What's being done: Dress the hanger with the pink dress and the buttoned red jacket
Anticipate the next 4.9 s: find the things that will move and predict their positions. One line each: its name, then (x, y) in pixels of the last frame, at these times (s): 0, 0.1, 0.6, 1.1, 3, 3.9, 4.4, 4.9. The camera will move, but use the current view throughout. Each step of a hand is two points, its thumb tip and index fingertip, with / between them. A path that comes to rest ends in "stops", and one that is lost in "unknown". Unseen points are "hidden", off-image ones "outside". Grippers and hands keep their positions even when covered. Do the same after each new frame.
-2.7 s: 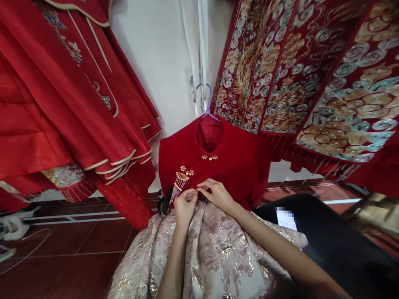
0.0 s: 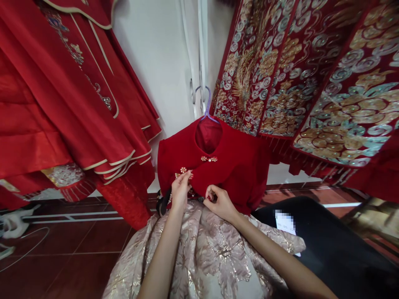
red buttoned jacket: (212, 166) (212, 166) (213, 165) (212, 164) (168, 188) stops
pink brocade dress: (203, 253) (203, 253) (203, 253) (203, 253) (205, 229) (209, 230) (210, 229) (206, 228)
purple hanger: (208, 117) (208, 117) (208, 117) (208, 117) (208, 117) (206, 134) (210, 132) (211, 131)
left hand: (191, 171)/(194, 172) (198, 168)/(200, 169) (211, 161)/(211, 160) (207, 149)/(209, 148) (175, 162)/(176, 165) (178, 151)/(181, 156) (188, 157)/(192, 163) (160, 152)/(165, 154)
right hand: (208, 200)/(208, 198) (208, 201)/(209, 200) (210, 200)/(211, 199) (206, 161)/(210, 144) (255, 169)/(252, 172) (283, 160)/(283, 149) (249, 142)/(247, 131) (250, 134)/(253, 134)

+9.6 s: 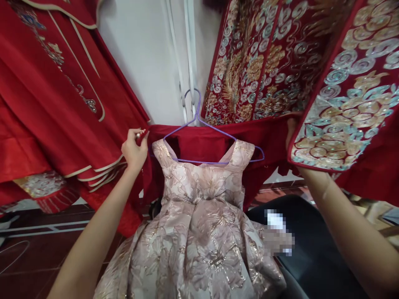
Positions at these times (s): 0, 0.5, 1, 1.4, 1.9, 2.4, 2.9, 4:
red buttoned jacket: (206, 145) (200, 150) (202, 162) (203, 165) (203, 167) stops
left hand: (146, 134)/(142, 132) (168, 153)/(164, 151) (188, 170)/(188, 163) (190, 166)/(190, 164) (195, 167)/(194, 164) (196, 165)/(197, 166) (190, 172)/(198, 163) (191, 178)/(195, 170)
right hand: (276, 146)/(271, 152) (225, 157)/(228, 164) (203, 177)/(208, 177) (205, 167)/(205, 162) (201, 163)/(198, 159) (199, 163)/(200, 158) (195, 194)/(207, 161) (192, 202)/(190, 193)

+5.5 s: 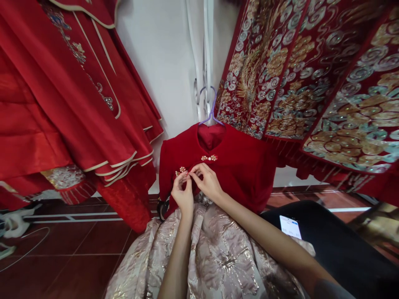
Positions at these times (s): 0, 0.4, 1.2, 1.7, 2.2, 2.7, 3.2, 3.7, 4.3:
left hand: (189, 177)/(186, 173) (188, 176)/(187, 172) (184, 200)/(180, 192) (191, 201)/(183, 197) (191, 197)/(186, 192) (196, 199)/(195, 195) (203, 199)/(196, 193) (200, 199)/(198, 197) (198, 202)/(196, 198)
right hand: (193, 173)/(191, 174) (194, 173)/(191, 173) (220, 209)/(213, 201) (232, 196)/(225, 184) (224, 190)/(223, 183) (234, 190)/(231, 183) (226, 198)/(222, 192) (216, 206)/(221, 198) (210, 202)/(205, 204)

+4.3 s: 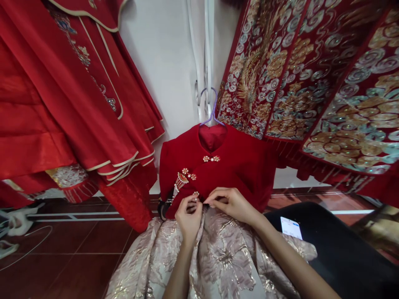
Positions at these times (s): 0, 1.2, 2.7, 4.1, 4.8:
left hand: (199, 201)/(197, 197) (202, 202)/(199, 199) (198, 202)/(192, 193) (200, 201)/(200, 199) (188, 173)/(190, 173)
right hand: (210, 202)/(205, 203) (206, 198)/(206, 196) (212, 198)/(209, 190) (207, 200)/(204, 197) (217, 198)/(213, 194)

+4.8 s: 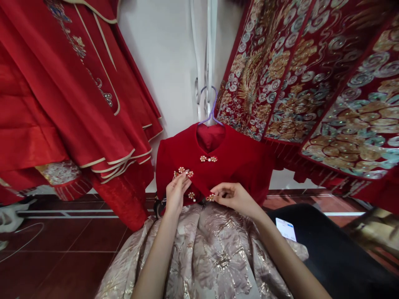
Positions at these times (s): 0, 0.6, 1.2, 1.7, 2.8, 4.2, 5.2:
red buttoned jacket: (213, 169) (214, 169) (217, 169) (216, 170) (216, 151) (169, 194) (169, 194)
pink brocade dress: (203, 253) (203, 253) (203, 253) (203, 253) (208, 227) (208, 235) (208, 232)
purple hanger: (211, 119) (211, 119) (211, 119) (211, 119) (211, 119) (211, 119) (211, 134)
left hand: (185, 173)/(187, 172) (193, 167)/(197, 171) (211, 163)/(210, 161) (211, 158)/(211, 155) (179, 141)/(170, 145) (184, 149)/(186, 153) (191, 155)/(192, 164)
right hand: (214, 198)/(210, 194) (214, 205)/(210, 201) (238, 216)/(232, 212) (217, 166)/(217, 154) (248, 140)/(263, 151) (282, 185)/(279, 175) (253, 148)/(252, 139)

